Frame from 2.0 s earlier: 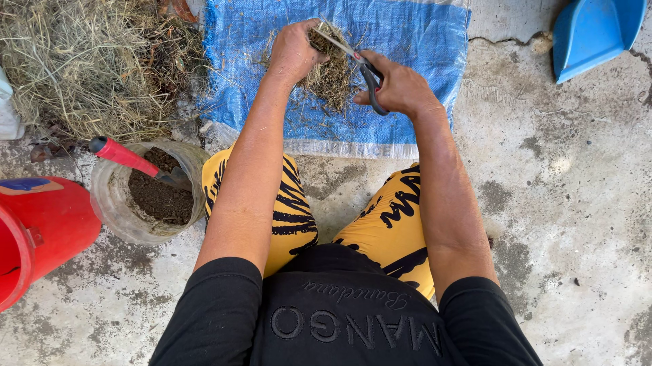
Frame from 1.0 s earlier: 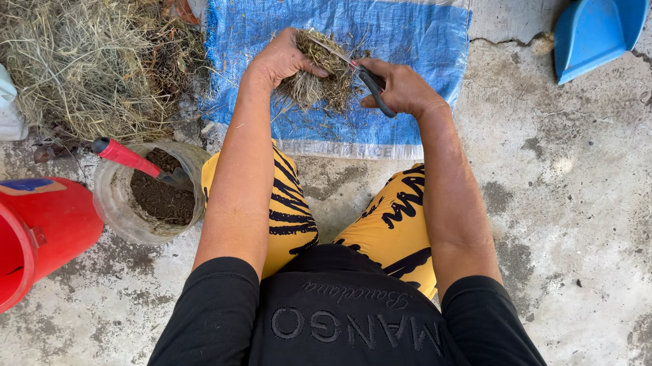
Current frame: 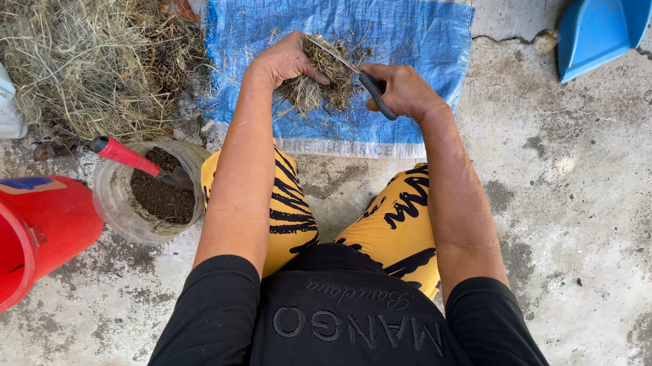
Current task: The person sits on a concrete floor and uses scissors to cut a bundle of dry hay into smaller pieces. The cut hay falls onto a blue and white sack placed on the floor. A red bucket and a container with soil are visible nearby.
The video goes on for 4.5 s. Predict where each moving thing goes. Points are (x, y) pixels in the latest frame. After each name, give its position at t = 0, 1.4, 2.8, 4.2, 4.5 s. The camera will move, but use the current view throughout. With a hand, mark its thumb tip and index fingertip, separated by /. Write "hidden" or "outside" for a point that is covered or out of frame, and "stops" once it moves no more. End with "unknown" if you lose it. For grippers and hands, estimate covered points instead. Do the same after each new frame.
left hand: (327, 82)/(315, 42) (329, 83)/(319, 49) (329, 89)/(327, 64) stops
right hand: (367, 110)/(358, 65) (341, 109)/(355, 58) (346, 110)/(355, 72) (359, 109)/(354, 69) (346, 111)/(350, 62)

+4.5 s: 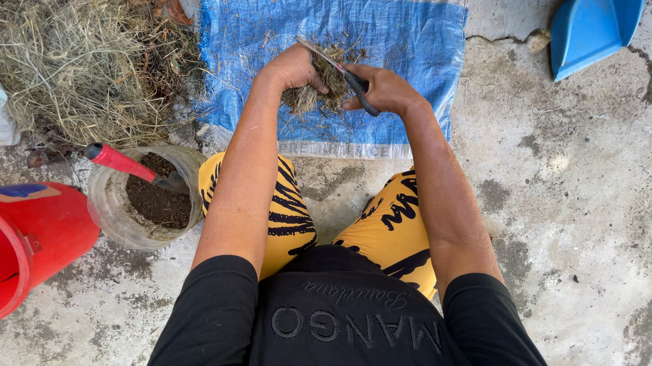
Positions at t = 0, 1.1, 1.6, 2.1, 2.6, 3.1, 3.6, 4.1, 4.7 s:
gray-handled scissors: (344, 72) (341, 67) (349, 63) (349, 60) (346, 64) (345, 63) (344, 62) (341, 63) (354, 60)
small bundle of dry hay: (310, 79) (310, 77) (307, 65) (309, 65) (311, 68) (314, 65) (316, 54) (317, 56) (307, 63)
left hand: (325, 96)/(322, 71) (325, 94)/(323, 68) (323, 68)/(317, 51) (325, 68)/(315, 50) (329, 72)/(328, 57) (330, 71)/(323, 54) (326, 65)/(313, 51) (326, 68)/(318, 53) (322, 62)/(296, 32)
right hand: (342, 112)/(345, 64) (341, 106)/(345, 66) (365, 102)/(364, 59) (356, 92)/(360, 51) (345, 100)/(357, 58) (347, 98)/(356, 63) (340, 98)/(353, 66) (337, 99)/(346, 66) (351, 102)/(366, 54)

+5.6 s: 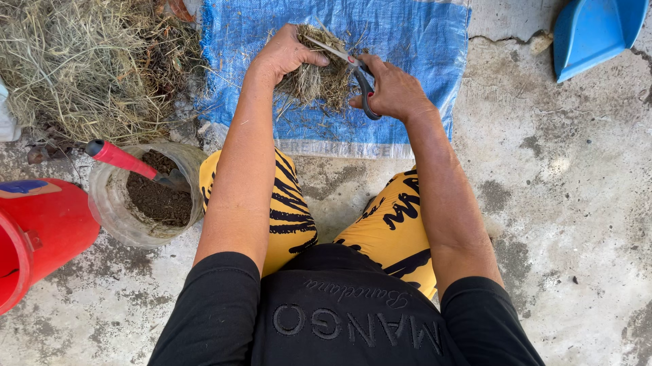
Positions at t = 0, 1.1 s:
left hand: (324, 65)/(307, 35) (325, 70)/(319, 45)

